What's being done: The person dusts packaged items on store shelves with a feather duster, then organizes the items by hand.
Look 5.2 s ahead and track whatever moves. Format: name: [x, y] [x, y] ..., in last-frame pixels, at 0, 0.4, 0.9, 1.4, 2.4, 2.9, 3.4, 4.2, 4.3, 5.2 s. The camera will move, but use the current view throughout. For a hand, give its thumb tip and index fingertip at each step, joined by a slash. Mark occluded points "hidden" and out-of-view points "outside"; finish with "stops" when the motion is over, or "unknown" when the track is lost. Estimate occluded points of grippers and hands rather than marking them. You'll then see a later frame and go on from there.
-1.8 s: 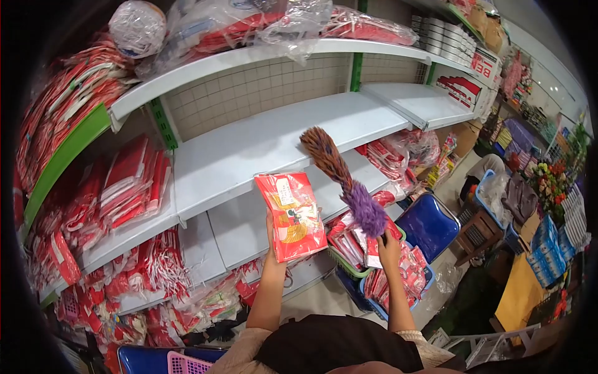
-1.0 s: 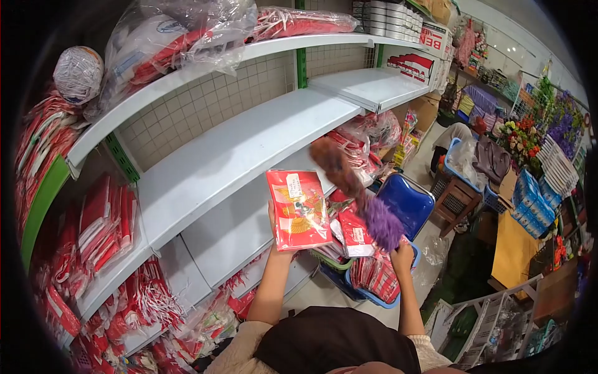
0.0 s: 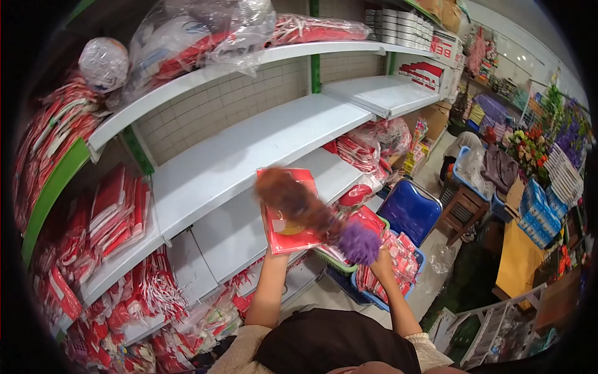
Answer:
brown and purple feather duster: [329, 224] [297, 160] [277, 138] [283, 140] stops
red packet with gold eagle emblem: [291, 211] [252, 221] [224, 221] [198, 221] [168, 198] stops
left hand: [265, 203]/[290, 194] [216, 221]/[244, 199] unknown
right hand: [367, 252]/[371, 251] [338, 204]/[343, 197] [285, 165]/[287, 153] [209, 216]/[207, 197] [172, 197]/[181, 187] [238, 276]/[243, 262] [337, 293]/[346, 283] [386, 286]/[391, 285] [386, 285]/[391, 285] [407, 292]/[406, 290]

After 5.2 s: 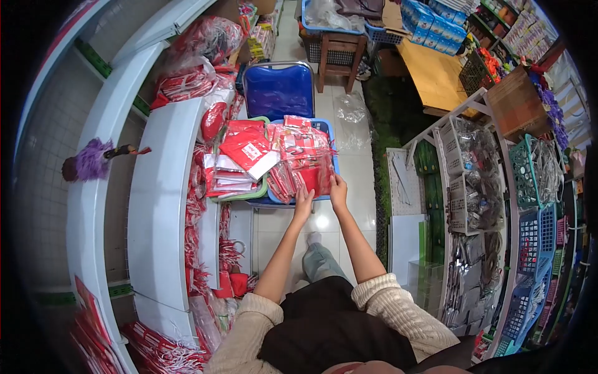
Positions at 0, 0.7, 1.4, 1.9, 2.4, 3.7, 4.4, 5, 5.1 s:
brown and purple feather duster: [95, 160] [95, 160] [95, 160] [95, 160] [89, 154] [139, 167] [171, 215] [137, 223] [106, 190]
red packet with gold eagle emblem: [314, 178] [254, 229] [145, 316] [104, 311] [83, 267] [104, 260] [115, 253] hidden hidden
left hand: [313, 189]/[304, 184] [213, 255]/[221, 237] [139, 330]/[128, 310] [107, 327]/[90, 302] [76, 290]/[67, 249] [94, 285]/[87, 254] [100, 277]/[98, 247] unknown
right hand: [330, 176]/[329, 173] [291, 241]/[284, 227] [168, 317]/[163, 306] [124, 279]/[126, 272] [128, 171]/[130, 158] [201, 176]/[204, 169] [213, 172]/[218, 168] [186, 187]/[189, 179] [173, 182]/[174, 174]

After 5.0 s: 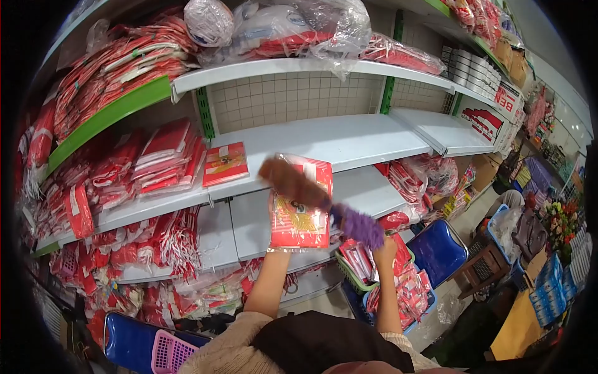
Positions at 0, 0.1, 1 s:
brown and purple feather duster: [332, 208] [346, 173] [344, 149]
right hand: [373, 237]/[378, 236] [372, 226]/[376, 223] [346, 220]/[344, 206]

